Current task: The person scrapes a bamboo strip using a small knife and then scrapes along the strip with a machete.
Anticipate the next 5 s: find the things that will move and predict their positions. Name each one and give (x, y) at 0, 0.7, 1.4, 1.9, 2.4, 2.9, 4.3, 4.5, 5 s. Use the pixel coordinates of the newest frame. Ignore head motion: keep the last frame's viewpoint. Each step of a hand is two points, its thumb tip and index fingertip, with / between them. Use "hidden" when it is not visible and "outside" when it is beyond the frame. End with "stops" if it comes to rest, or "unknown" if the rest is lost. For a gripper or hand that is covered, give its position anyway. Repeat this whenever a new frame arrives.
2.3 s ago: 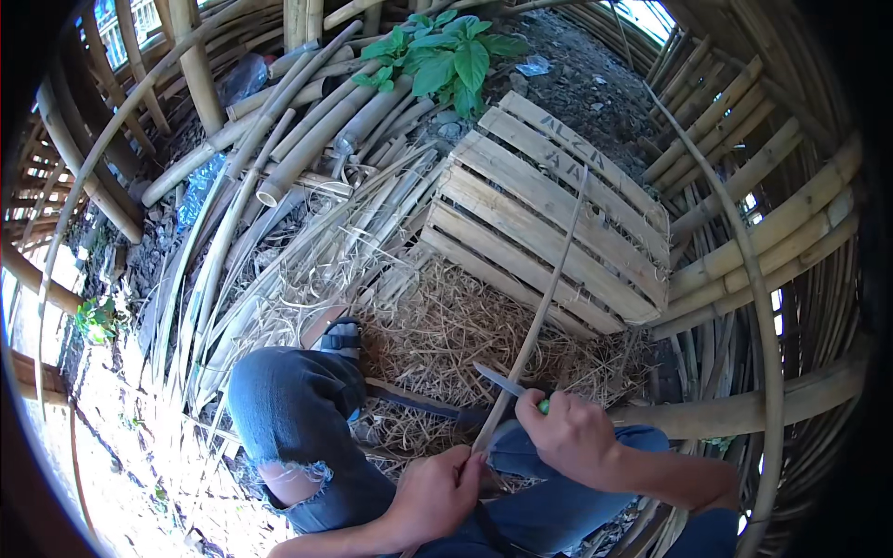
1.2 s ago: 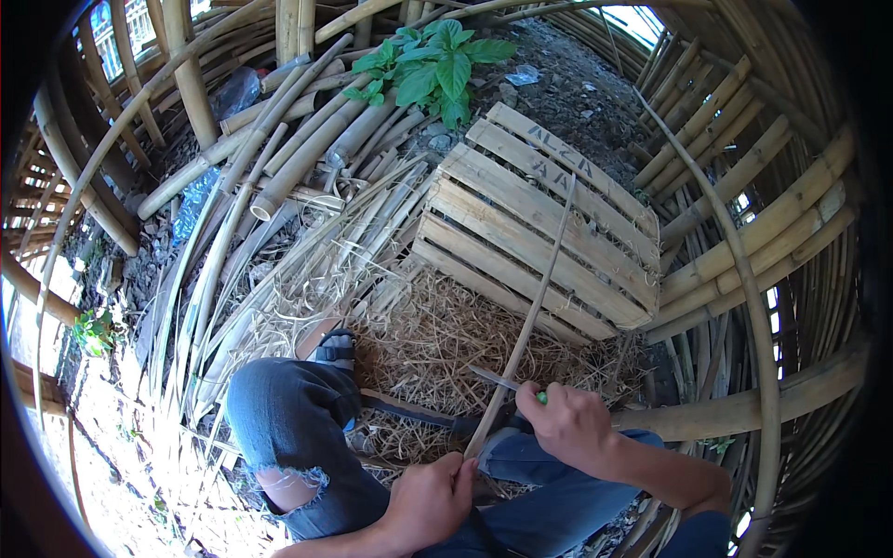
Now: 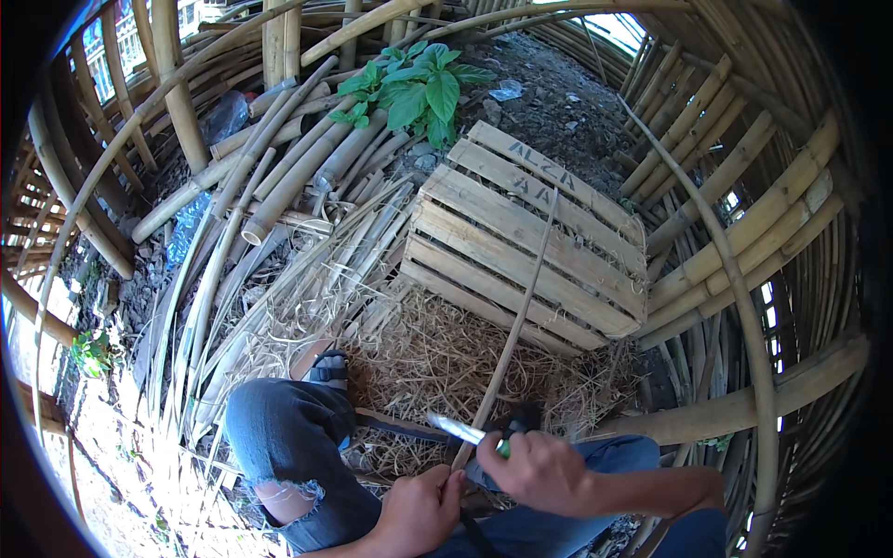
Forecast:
small knife with green handle: (479, 438) (497, 403) (478, 440) (487, 410) (495, 402) (501, 399) (487, 408) (497, 390) (498, 392)
left hand: (461, 477)/(457, 485) (459, 476)/(456, 485) (457, 471)/(452, 486) (456, 467)/(455, 486) (456, 467)/(454, 483) (454, 464)/(454, 481) (457, 464)/(457, 488) (458, 464)/(461, 490) (451, 431)/(465, 456)
right hand: (515, 438)/(511, 424) (525, 414)/(518, 404) (508, 442)/(504, 432) (509, 429)/(506, 418) (513, 420)/(515, 409) (519, 419)/(518, 411) (510, 424)/(510, 417) (517, 403)/(517, 398) (506, 408)/(516, 404)

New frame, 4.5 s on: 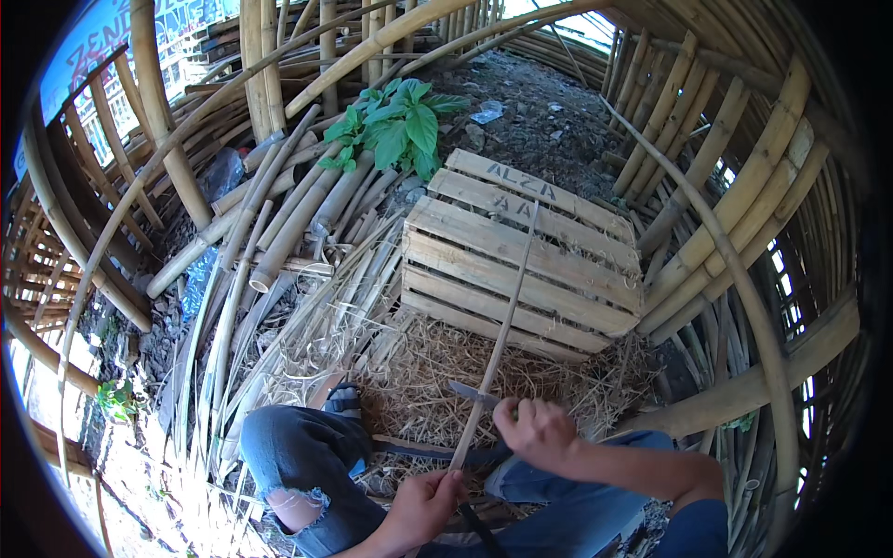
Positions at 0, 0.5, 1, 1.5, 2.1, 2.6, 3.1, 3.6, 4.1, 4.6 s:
long thin bamboo strip: (493, 365) (490, 362) (489, 357) (489, 355) (495, 355) (494, 357) (494, 358) (497, 355) (495, 350) (500, 344)
small knife with green handle: (493, 402) (492, 403) (495, 401) (496, 396) (494, 399) (485, 404) (487, 403) (480, 402) (506, 360) (528, 321)
left hand: (460, 474)/(466, 499) (449, 443)/(466, 466) (445, 379)/(468, 392) (450, 377)/(472, 397) (451, 386)/(477, 412) (459, 433)/(472, 453) (464, 436)/(474, 454) stops
right hand: (513, 412)/(513, 407) (501, 417)/(512, 413) (495, 411)/(515, 412) (495, 406)/(515, 408) (495, 408)/(514, 413) (484, 417)/(508, 421) (489, 412)/(512, 415) (492, 396)/(515, 402) (506, 372)/(528, 377) (529, 330)/(543, 341)

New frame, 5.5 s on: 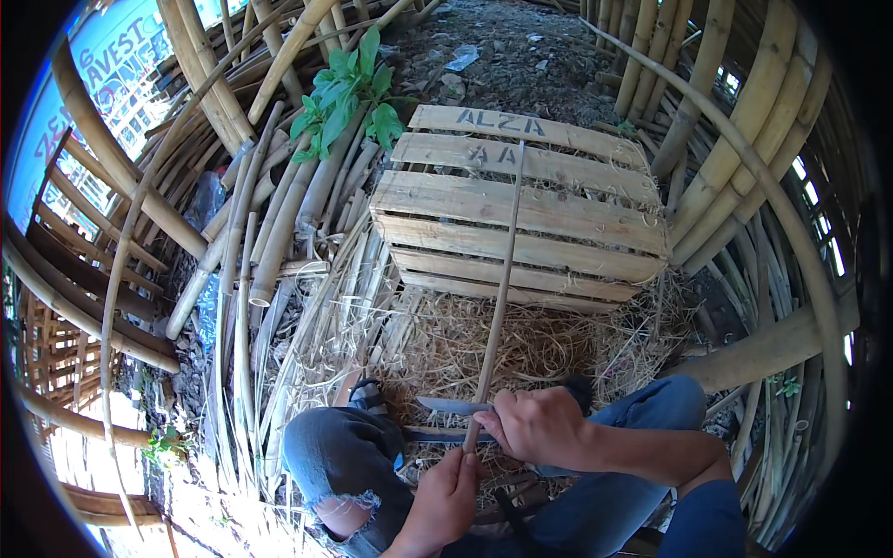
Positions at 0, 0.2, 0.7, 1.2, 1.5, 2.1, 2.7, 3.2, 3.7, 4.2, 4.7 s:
long thin bamboo strip: (495, 331) (498, 332) (498, 331) (499, 332) (494, 331) (497, 325) (495, 353) (492, 371) (484, 372) (493, 366) (492, 360)
small knife with green handle: (479, 409) (481, 410) (523, 348) (484, 410) (496, 365) (559, 310) (507, 408) (471, 477) (484, 431) (531, 394) (565, 342)
left hand: (473, 457)/(480, 472) (474, 457)/(479, 473) (470, 455)/(478, 472) (479, 461)/(477, 469) (477, 461)/(473, 469) (472, 462)/(475, 478) (444, 504)/(465, 510) (454, 508)/(469, 519) (451, 513)/(459, 519) (452, 506)/(462, 516) (451, 501)/(463, 509)
right hand: (481, 422)/(515, 420) (485, 419)/(519, 415) (537, 344)/(563, 349) (489, 413)/(519, 414) (500, 376)/(531, 380) (568, 316)/(582, 332) (502, 425)/(506, 426) (462, 483)/(486, 487) (486, 432)/(505, 445) (514, 390)/(518, 393) (564, 341)/(551, 348)

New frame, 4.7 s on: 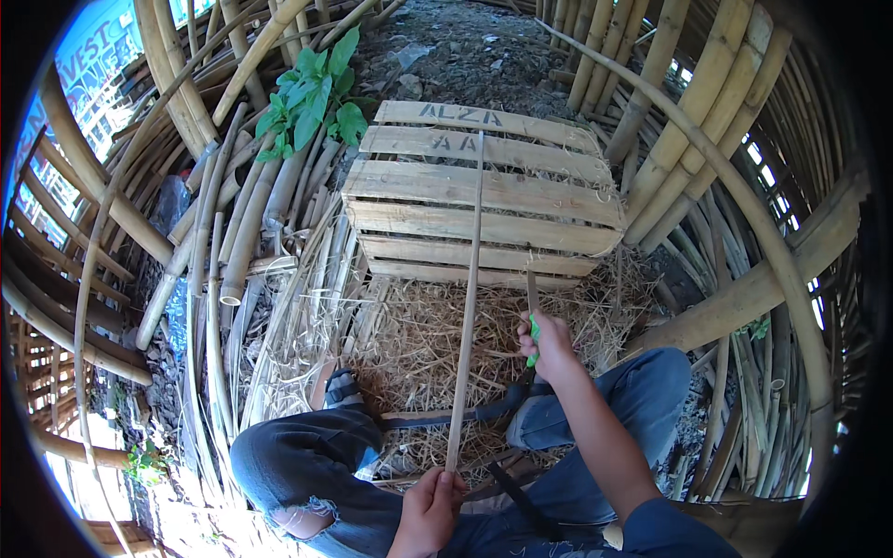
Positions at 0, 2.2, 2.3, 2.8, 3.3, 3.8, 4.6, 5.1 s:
small knife with green handle: (533, 312) (473, 374) (474, 369) (481, 326) (482, 289) (536, 265) (477, 324) (483, 256)
left hand: (447, 473)/(459, 480) (455, 456)/(476, 457) (455, 457)/(475, 458) (454, 458)/(475, 458) (452, 457)/(473, 459) (449, 455)/(467, 462) (464, 455)/(478, 455) (454, 450)/(468, 456)
right hand: (532, 311)/(520, 319) (468, 381)/(501, 374) (471, 375)/(504, 369) (477, 331)/(509, 332) (477, 296)/(507, 298) (528, 262)/(538, 291) (477, 329)/(503, 334) (483, 261)/(502, 269)

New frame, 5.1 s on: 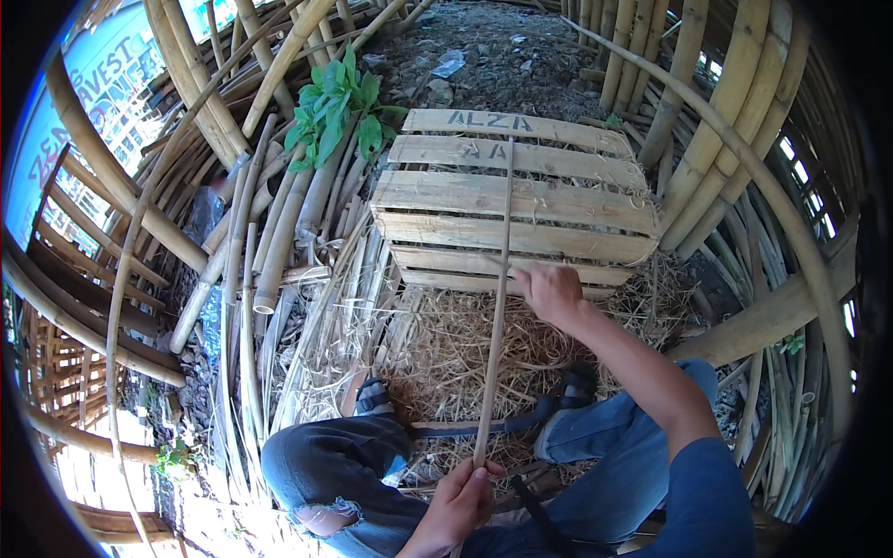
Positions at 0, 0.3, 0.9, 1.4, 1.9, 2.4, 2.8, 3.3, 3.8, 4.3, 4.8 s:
small knife with green handle: (513, 269) (526, 249) (506, 372) (507, 308) (506, 332) (490, 422) (505, 349) (507, 309) (499, 381) (493, 388) (493, 373)
left hand: (475, 465)/(489, 472) (476, 465)/(497, 474) (476, 466)/(494, 480) (472, 461)/(488, 477) (465, 462)/(487, 481) (471, 463)/(495, 485) (468, 463)/(492, 485) (466, 457)/(488, 480) (466, 447)/(483, 448) (478, 393)/(489, 410) (478, 377)/(490, 392)
right hand: (513, 275)/(533, 282) (531, 249)/(547, 268) (501, 385)/(531, 382) (506, 314)/(530, 317) (507, 333)/(526, 351) (488, 429)/(520, 415) (501, 353)/(526, 356) (505, 312)/(526, 317) (503, 388)/(514, 398) (488, 398)/(513, 401) (485, 381)/(508, 382)

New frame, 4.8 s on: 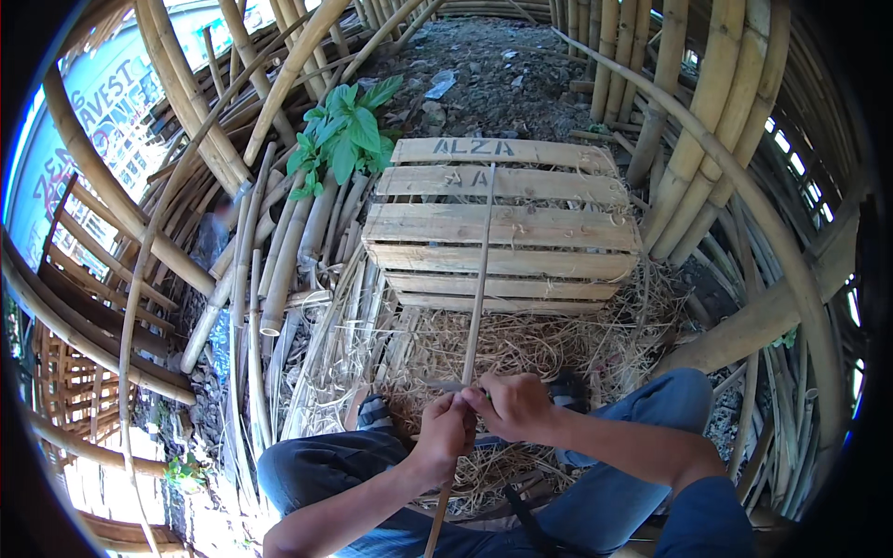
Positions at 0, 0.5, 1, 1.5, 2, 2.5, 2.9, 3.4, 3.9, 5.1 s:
long thin bamboo strip: (473, 345) (478, 330) (478, 322) (474, 322) (471, 319) (470, 321) (467, 322) (467, 322) (465, 322) (468, 335)
small knife with green handle: (476, 388) (469, 408) (476, 388) (489, 329) (475, 335) (478, 325) (475, 330) (475, 322) (475, 312) (511, 288)
left hand: (462, 391)/(473, 405) (464, 415)/(473, 431) (460, 414)/(472, 432) (456, 415)/(469, 433) (451, 407)/(463, 426) (451, 407)/(463, 425) (447, 407)/(460, 427) (447, 406)/(458, 427) (445, 406)/(456, 427) (448, 415)/(466, 426)
right hand: (467, 395)/(490, 395) (468, 409)/(494, 407) (477, 385)/(501, 389) (486, 337)/(509, 345) (479, 336)/(503, 350) (476, 337)/(500, 352) (475, 335)/(500, 347) (479, 321)/(505, 337) (482, 298)/(504, 321) (522, 293)/(523, 296)

